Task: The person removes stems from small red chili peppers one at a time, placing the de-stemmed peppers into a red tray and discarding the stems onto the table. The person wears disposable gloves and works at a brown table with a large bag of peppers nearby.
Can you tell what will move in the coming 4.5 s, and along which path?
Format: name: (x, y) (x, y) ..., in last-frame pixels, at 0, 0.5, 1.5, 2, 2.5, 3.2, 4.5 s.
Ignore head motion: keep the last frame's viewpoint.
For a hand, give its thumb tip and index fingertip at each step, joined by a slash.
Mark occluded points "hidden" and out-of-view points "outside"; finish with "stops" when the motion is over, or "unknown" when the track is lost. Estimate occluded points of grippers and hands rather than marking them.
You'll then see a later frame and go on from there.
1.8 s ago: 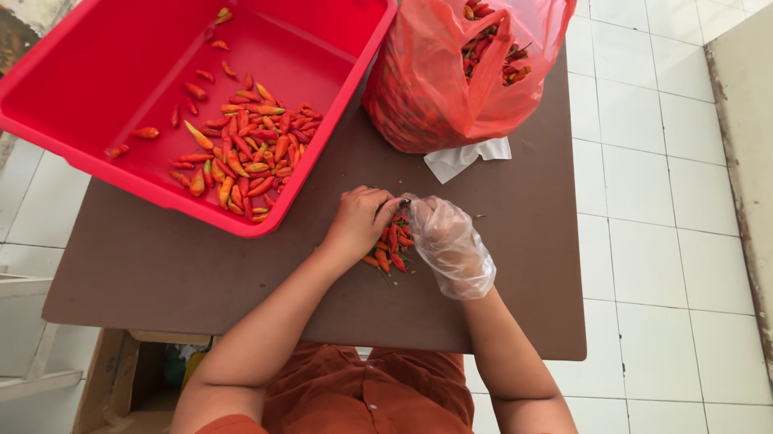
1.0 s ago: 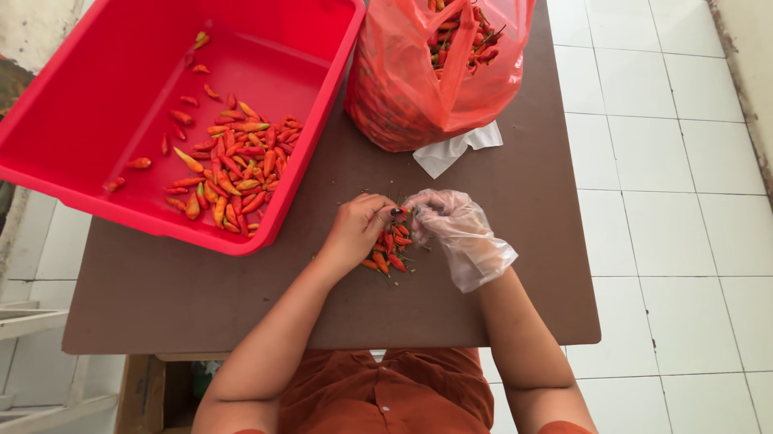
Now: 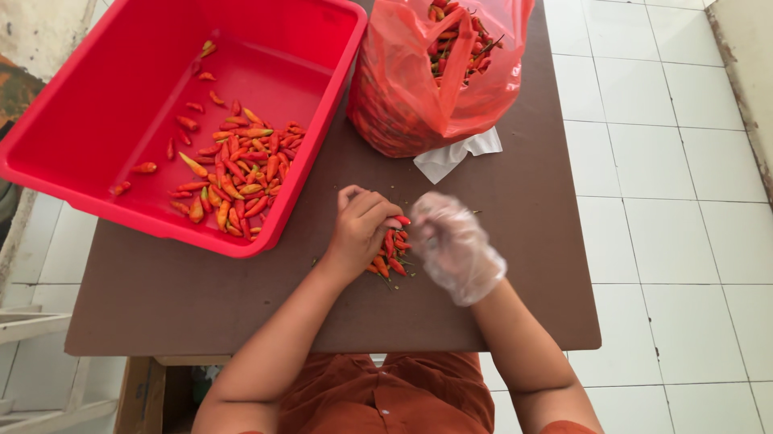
small red chili pepper: (401, 221) (316, 161) hidden hidden hidden hidden hidden
plump red chili pepper: hidden hidden (405, 206) (385, 209) (374, 223) (366, 219) hidden
left hand: (399, 217)/(397, 214) (313, 162)/(296, 159) (389, 216)/(388, 187) (393, 215)/(384, 204) (401, 222)/(401, 204) (392, 212)/(395, 195) (370, 204)/(373, 187)
right hand: (425, 208)/(425, 215) (418, 221)/(418, 205) (406, 215)/(399, 210) (397, 223)/(396, 197) (418, 201)/(418, 201) (416, 204)/(413, 193) (414, 214)/(403, 208)

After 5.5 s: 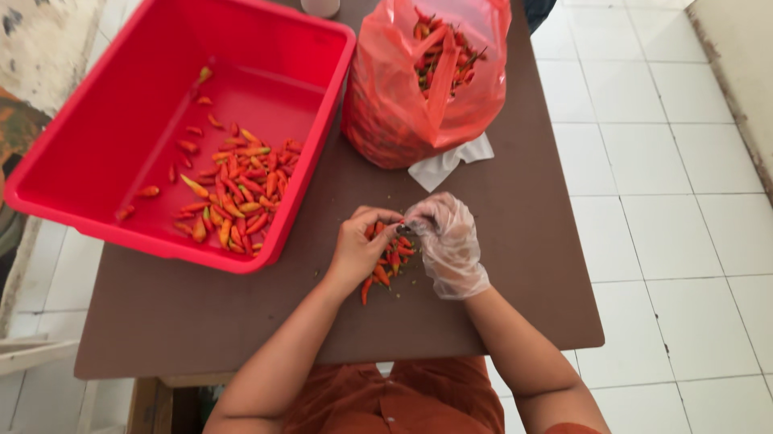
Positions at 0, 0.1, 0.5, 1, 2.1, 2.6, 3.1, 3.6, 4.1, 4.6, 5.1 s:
thin red chili pepper: (396, 225) (399, 227) (373, 211) hidden hidden hidden hidden hidden hidden hidden hidden
orange-red chili pepper: hidden hidden hidden hidden (399, 221) (395, 218) (395, 221) (391, 218) (391, 213) (309, 170) hidden
left hand: (397, 229)/(398, 220) (397, 231)/(400, 222) (367, 214)/(364, 201) (351, 199)/(349, 179) (389, 226)/(400, 219) (388, 225)/(395, 216) (387, 227)/(395, 218) (384, 222)/(393, 217) (386, 221)/(391, 210) (302, 191)/(300, 171) (377, 210)/(379, 189)
right hand: (407, 220)/(414, 220) (408, 218)/(414, 222) (428, 216)/(422, 204) (403, 236)/(400, 233) (422, 208)/(419, 205) (406, 221)/(400, 209) (407, 222)/(404, 214) (426, 207)/(417, 203) (408, 222)/(407, 214) (402, 248)/(405, 236) (421, 212)/(413, 203)

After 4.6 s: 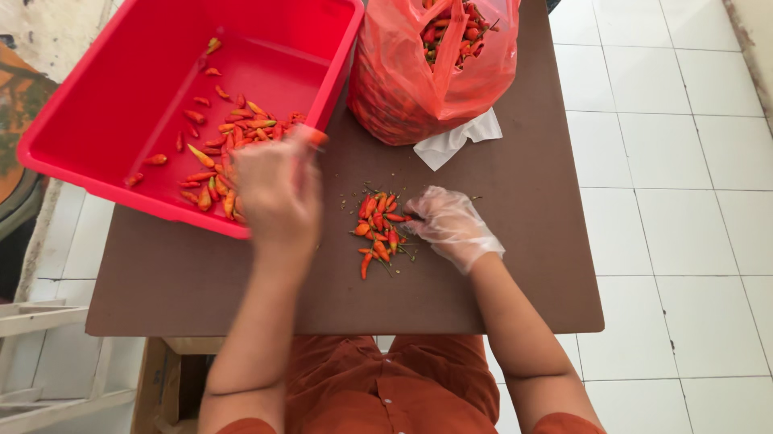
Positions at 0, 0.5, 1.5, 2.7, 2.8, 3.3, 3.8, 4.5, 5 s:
orange-red chili pepper: hidden hidden (409, 203) (375, 206) (375, 206) hidden hidden hidden hidden
left hand: (309, 159)/(307, 137) (383, 183)/(385, 162) (404, 206)/(413, 199) (400, 200)/(404, 190) (399, 197)/(403, 185) (279, 145)/(257, 108) (408, 208)/(404, 191) (402, 206)/(408, 199) (401, 201)/(400, 193)
right hand: (408, 224)/(411, 213) (428, 187)/(419, 178) (427, 184)/(423, 192) (434, 199)/(425, 190) (430, 196)/(431, 190) (401, 218)/(390, 206) (418, 202)/(418, 193) (424, 188)/(421, 193) (413, 201)/(402, 185)

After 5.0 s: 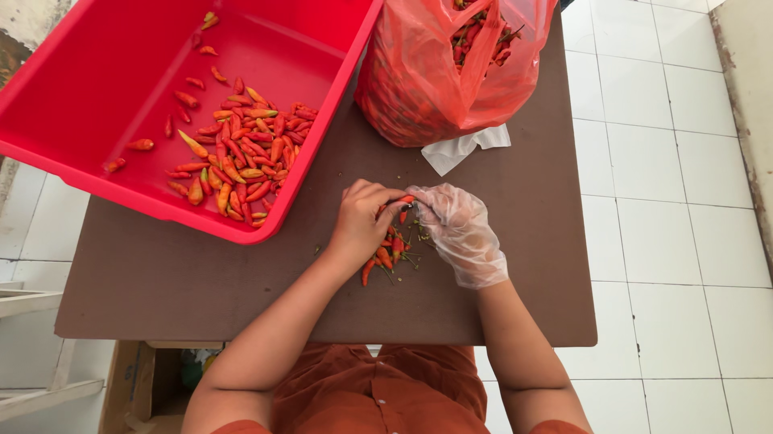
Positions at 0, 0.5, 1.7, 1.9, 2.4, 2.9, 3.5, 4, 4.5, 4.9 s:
orange-red chili pepper: (407, 199) (407, 201) (405, 202) (406, 207) (292, 112) hidden hidden hidden hidden hidden
small red chili pepper: hidden hidden hidden hidden (403, 211) (405, 194) (412, 209) (306, 128) hidden hidden
left hand: (404, 205)/(404, 196) (405, 208)/(406, 198) (400, 206)/(397, 212) (397, 206)/(400, 216) (295, 122)/(278, 118) (403, 197)/(401, 194) (408, 210)/(417, 213) (309, 134)/(297, 130) (403, 207)/(406, 189) (398, 205)/(403, 197)
right hand: (419, 207)/(410, 190) (421, 204)/(418, 193) (421, 204)/(418, 198) (431, 203)/(427, 202) (413, 208)/(408, 203) (419, 195)/(423, 191) (425, 202)/(427, 205) (419, 198)/(413, 187) (420, 198)/(424, 194) (418, 201)/(419, 196)

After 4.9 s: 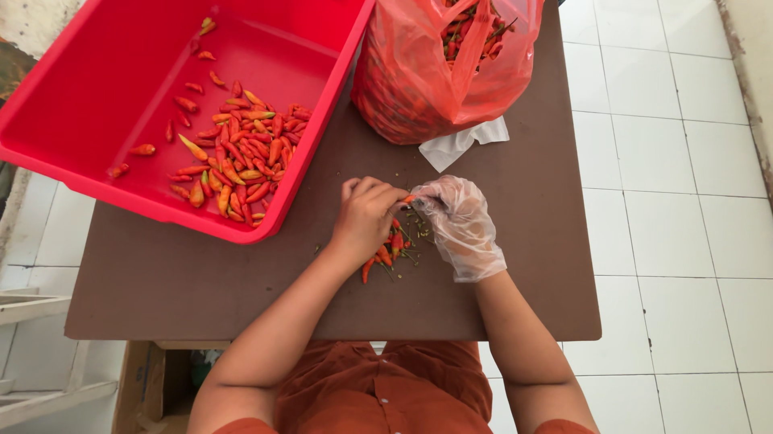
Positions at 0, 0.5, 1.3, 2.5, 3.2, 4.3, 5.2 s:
left hand: (399, 207)/(404, 199) (404, 206)/(409, 218) (379, 188)/(381, 157) (402, 208)/(411, 206) (393, 203)/(401, 195) (398, 201)/(408, 186) (389, 194)/(393, 192)
right hand: (419, 202)/(420, 197) (428, 188)/(426, 195) (412, 202)/(409, 191) (412, 199)/(415, 193) (415, 203)/(407, 188) (427, 201)/(417, 191) (429, 198)/(419, 181)

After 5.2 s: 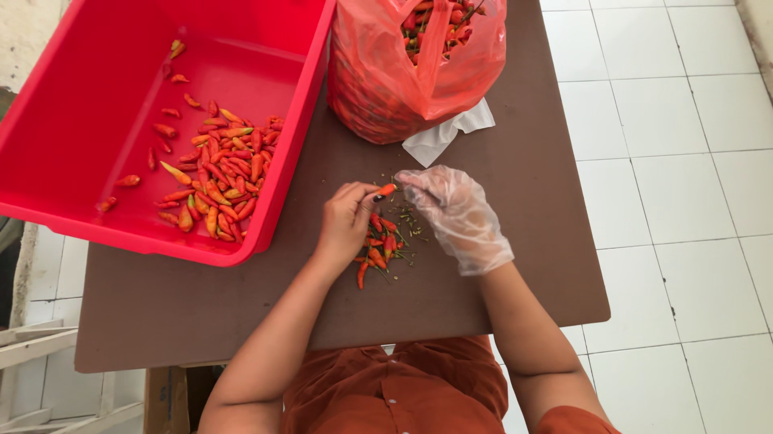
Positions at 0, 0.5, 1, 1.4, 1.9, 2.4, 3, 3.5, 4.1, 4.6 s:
orange-red chili pepper: (385, 190) (391, 198) (334, 165) hidden hidden hidden hidden hidden hidden hidden
small red chili pepper: hidden hidden hidden (379, 215) (388, 192) (398, 200) (393, 207) stops
left hand: (375, 193)/(379, 191) (385, 201)/(386, 197) (331, 170)/(317, 166) (338, 167)/(331, 141) (384, 204)/(386, 189) (396, 206)/(404, 214) (390, 215)/(393, 208) (379, 216)/(382, 209) stops
right hand: (414, 194)/(401, 178) (408, 197)/(401, 187) (411, 196)/(407, 192) (378, 223)/(384, 212) (394, 205)/(392, 194) (396, 204)/(395, 197) (398, 198)/(395, 201) (402, 210)/(387, 195) (401, 209)/(390, 196) (402, 208)/(393, 200)

